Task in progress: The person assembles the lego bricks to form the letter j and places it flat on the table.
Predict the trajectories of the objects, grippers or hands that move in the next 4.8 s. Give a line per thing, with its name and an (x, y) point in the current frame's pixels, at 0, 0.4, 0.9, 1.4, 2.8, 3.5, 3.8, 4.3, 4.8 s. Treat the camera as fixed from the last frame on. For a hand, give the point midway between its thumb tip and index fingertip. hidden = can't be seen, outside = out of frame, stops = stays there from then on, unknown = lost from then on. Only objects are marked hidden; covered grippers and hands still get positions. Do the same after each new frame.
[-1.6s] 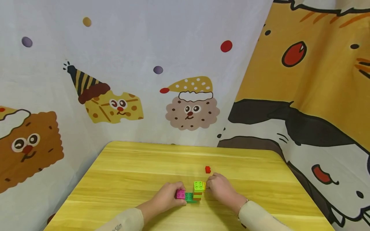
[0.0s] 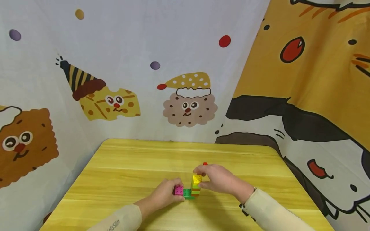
yellow lego brick: (197, 178) (197, 178) (197, 179) (197, 179) (197, 180) (195, 169) (193, 171) (193, 175) (193, 176)
right hand: (197, 181) (196, 178) (197, 179) (197, 179) (196, 185) (195, 170) (194, 170) (192, 177) (203, 173)

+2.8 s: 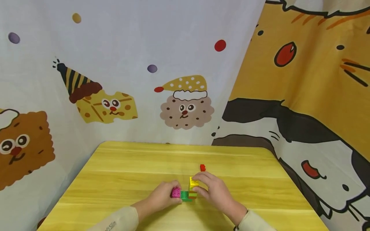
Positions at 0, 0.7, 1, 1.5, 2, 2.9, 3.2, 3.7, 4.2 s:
yellow lego brick: (194, 182) (192, 170) (190, 173) (190, 177) stops
small red lego brick: (203, 167) (203, 167) (203, 167) (203, 167) (203, 167) (204, 168) (203, 167) (192, 170) (191, 171)
left hand: (182, 199) (183, 192) (182, 196) (183, 201) (174, 187) (180, 200) stops
right hand: (193, 186) (192, 171) (191, 172) (189, 178) (200, 174) (207, 166) (204, 168) (194, 170) (192, 172)

